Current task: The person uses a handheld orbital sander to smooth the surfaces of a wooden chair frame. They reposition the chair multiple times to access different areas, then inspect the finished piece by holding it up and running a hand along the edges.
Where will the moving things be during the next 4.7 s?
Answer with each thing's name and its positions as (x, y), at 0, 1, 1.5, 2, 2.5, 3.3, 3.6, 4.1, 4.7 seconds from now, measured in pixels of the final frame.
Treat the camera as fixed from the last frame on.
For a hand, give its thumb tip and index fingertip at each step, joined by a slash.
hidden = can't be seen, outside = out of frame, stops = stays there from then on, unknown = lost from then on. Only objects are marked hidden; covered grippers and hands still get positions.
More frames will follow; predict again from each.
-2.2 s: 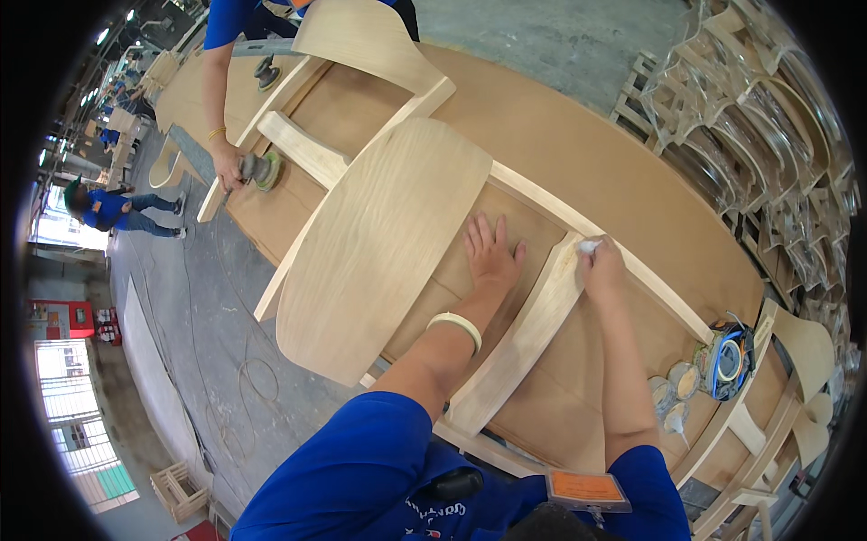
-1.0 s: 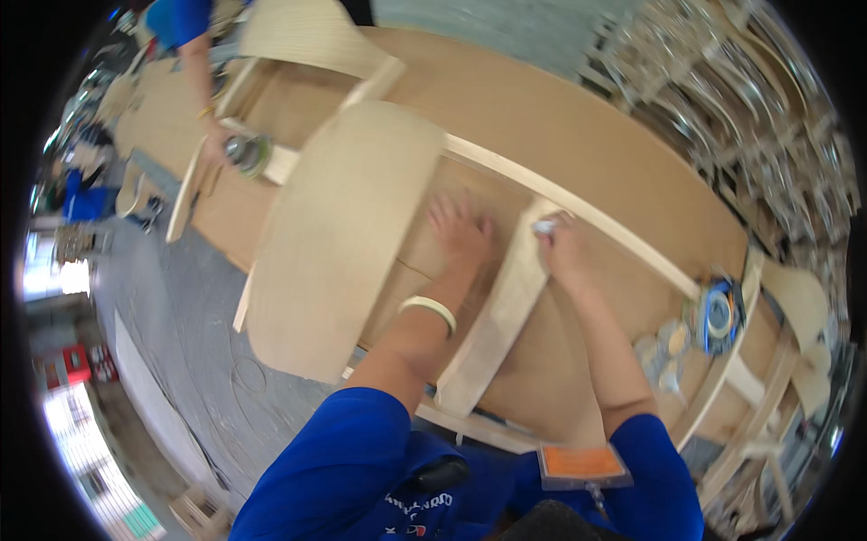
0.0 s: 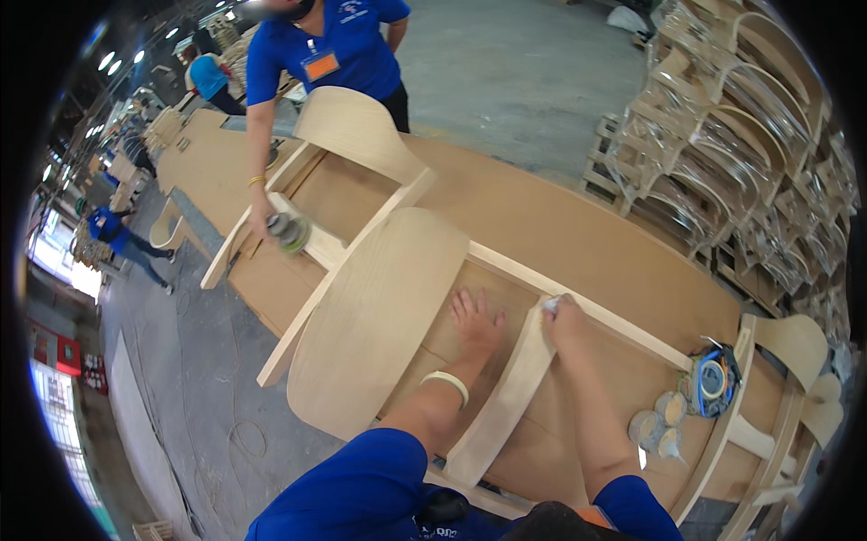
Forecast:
small white glue bottle: (551, 306) (548, 498) (536, 495) (536, 493) (547, 507) (532, 503) (534, 507) (582, 492) (650, 420)
left hand: (501, 313)/(479, 288) (405, 329)/(392, 257) (355, 258)/(332, 224) (412, 303)/(369, 259) (497, 470)/(506, 443) (469, 422)/(470, 402) (351, 307)/(323, 276) (356, 313)/(322, 278) (373, 322)/(339, 291)
right hand: (548, 313)/(554, 308) (549, 480)/(559, 473) (542, 480)/(552, 472) (543, 477)/(555, 467) (555, 486)/(566, 477) (542, 481)/(553, 470) (536, 487)/(545, 475) (557, 477)/(567, 469) (664, 408)/(671, 403)

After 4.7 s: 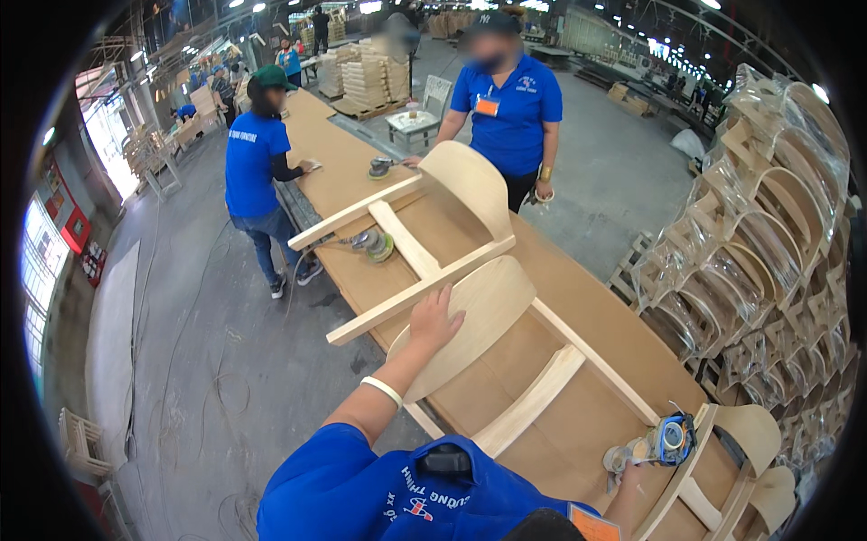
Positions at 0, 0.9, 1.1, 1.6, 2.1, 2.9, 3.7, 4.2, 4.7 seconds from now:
right hand: (628, 460)/(634, 458) (576, 464)/(577, 461) (528, 485)/(523, 481) unknown

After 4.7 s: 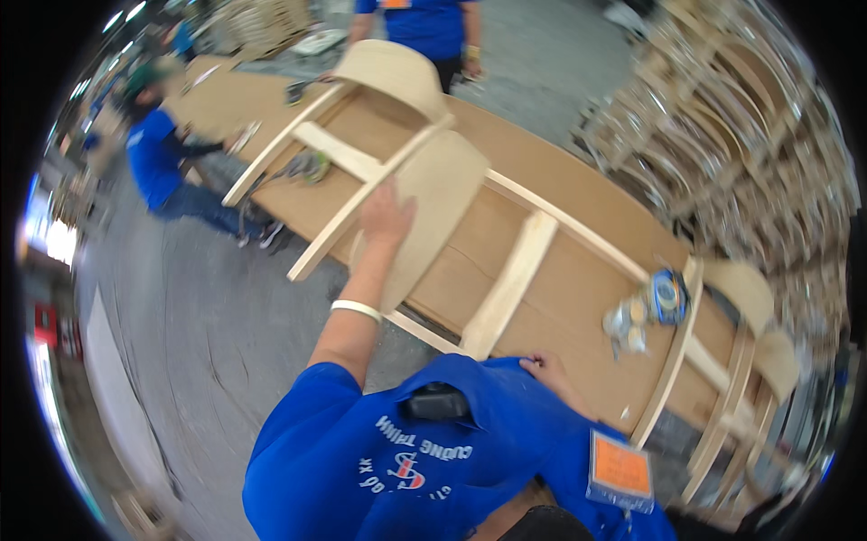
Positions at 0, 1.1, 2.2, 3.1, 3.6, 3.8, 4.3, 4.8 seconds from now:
right hand: (519, 363)/(522, 364) (522, 369)/(521, 374) (522, 369)/(523, 374) (518, 371)/(517, 373) (511, 371)/(508, 373) (504, 370)/(503, 371) (537, 365)/(540, 358) (613, 407)/(629, 379)

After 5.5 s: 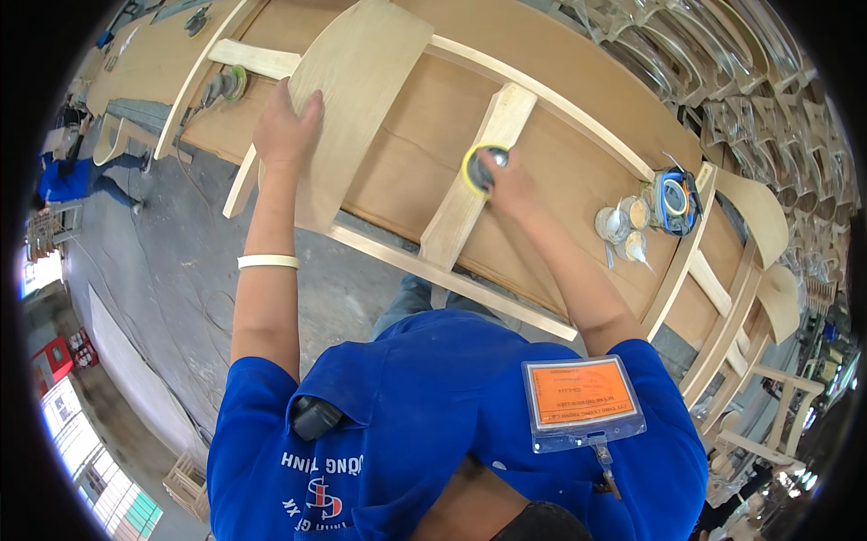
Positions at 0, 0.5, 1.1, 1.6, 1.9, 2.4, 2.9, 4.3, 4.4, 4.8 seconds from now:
black and silver orbital sander with yellow pad: (486, 168) (512, 120) (511, 110) (500, 105) (490, 123) (498, 103) (487, 116) (553, 218) (556, 218) (560, 208)
black air hose with metal coupling: hidden (537, 189) (533, 178) (527, 171) (523, 190) (531, 168) (525, 180) hidden hidden hidden
left hand: (319, 96)/(285, 82) (322, 96)/(288, 81) (323, 100)/(290, 83) (323, 102)/(291, 83) (324, 100)/(292, 82) (322, 101)/(289, 81) (322, 103)/(289, 84) (302, 111)/(271, 99) (302, 111)/(270, 99) (344, 60)/(316, 34)
right hand: (491, 186)/(479, 153) (518, 131)/(522, 99) (518, 122)/(525, 90) (511, 118)/(515, 83) (503, 139)/(503, 102) (510, 117)/(512, 84) (500, 135)/(497, 100) (541, 236)/(546, 197) (545, 234)/(552, 197) (544, 225)/(564, 194)

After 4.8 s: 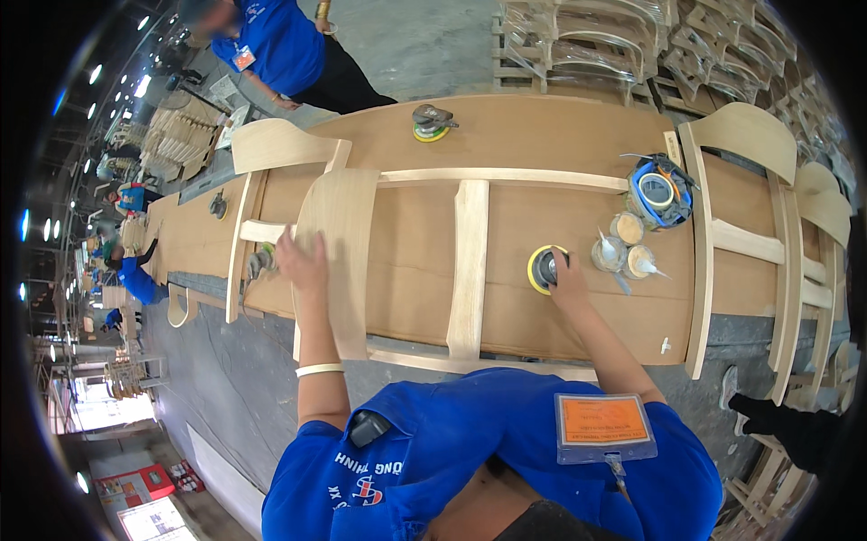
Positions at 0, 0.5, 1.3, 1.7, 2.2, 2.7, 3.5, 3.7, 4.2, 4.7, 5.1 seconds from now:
orbital sander with green and yellow pad: (431, 123) (437, 126) (440, 136) (456, 242) (456, 322) (468, 351) (469, 290) (464, 252) (467, 244) (472, 292) (466, 233)
black air hose with metal coupling: hidden (585, 323) (584, 315) (584, 270) (571, 311) (564, 337) (534, 328) (530, 326) (535, 322) (528, 301) (522, 285)
left hand: (324, 232)/(296, 221) (427, 126)/(435, 101) (416, 124)/(435, 118) (448, 214)/(447, 188) (479, 309)/(465, 228) (493, 347)/(474, 256) (336, 264)/(307, 247) (341, 266)/(311, 248) (341, 267)/(312, 248) (410, 275)/(386, 245) (337, 260)/(304, 246)
right hand: (552, 286)/(555, 250) (571, 321)/(579, 312) (575, 322)/(578, 302) (569, 277)/(569, 255) (557, 319)/(556, 300) (544, 362)/(548, 328) (476, 304)/(457, 274) (470, 262)/(457, 233) (472, 254)/(463, 226) (484, 301)/(464, 280) (474, 241)/(459, 212)

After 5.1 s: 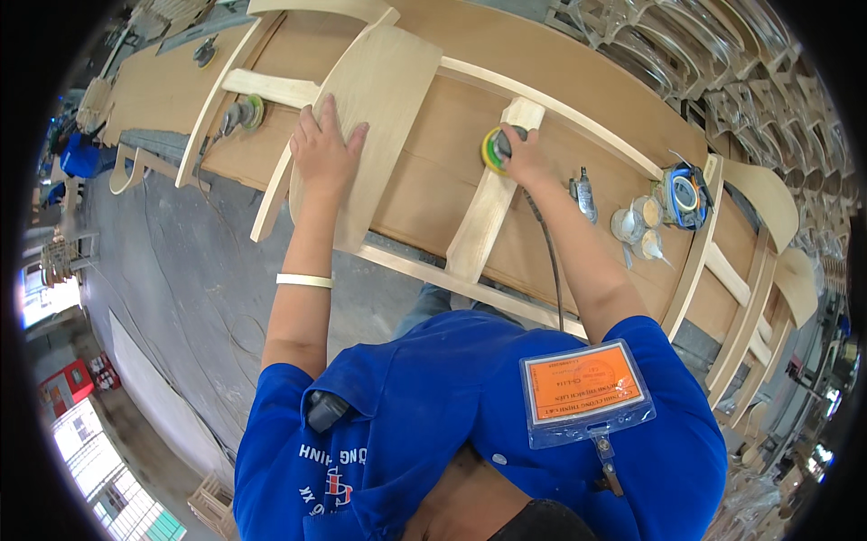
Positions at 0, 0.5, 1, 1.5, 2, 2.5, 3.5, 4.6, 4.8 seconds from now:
orbital sander with green and yellow pad: (503, 149) (528, 133) (521, 147) (511, 150) (486, 241) (537, 236) (500, 49) stops
dark grey orbital sander with yellow pad: (205, 51) (205, 51) (205, 51) (205, 51) (205, 51) (205, 51) (205, 51) (488, 88) (483, 113)
black air hose with metal coupling: (540, 220) (559, 203) (552, 210) (544, 217) (558, 248) (572, 284) (576, 279) (586, 290) (602, 273)
left hand: (363, 124)/(327, 96) (371, 125)/(334, 97) (371, 127)/(335, 98) (368, 127)/(333, 98) (472, 248)/(492, 200) (525, 246)/(567, 201) (500, 52)/(499, 28) (497, 82)/(435, 71) (474, 98)/(451, 89)
right hand: (507, 160)/(503, 125) (532, 139)/(537, 106) (524, 154)/(527, 121) (513, 159)/(516, 124) (492, 255)/(499, 202) (551, 264)/(562, 224) (567, 276)/(574, 268) (577, 290)/(585, 277) (592, 275)/(598, 261)

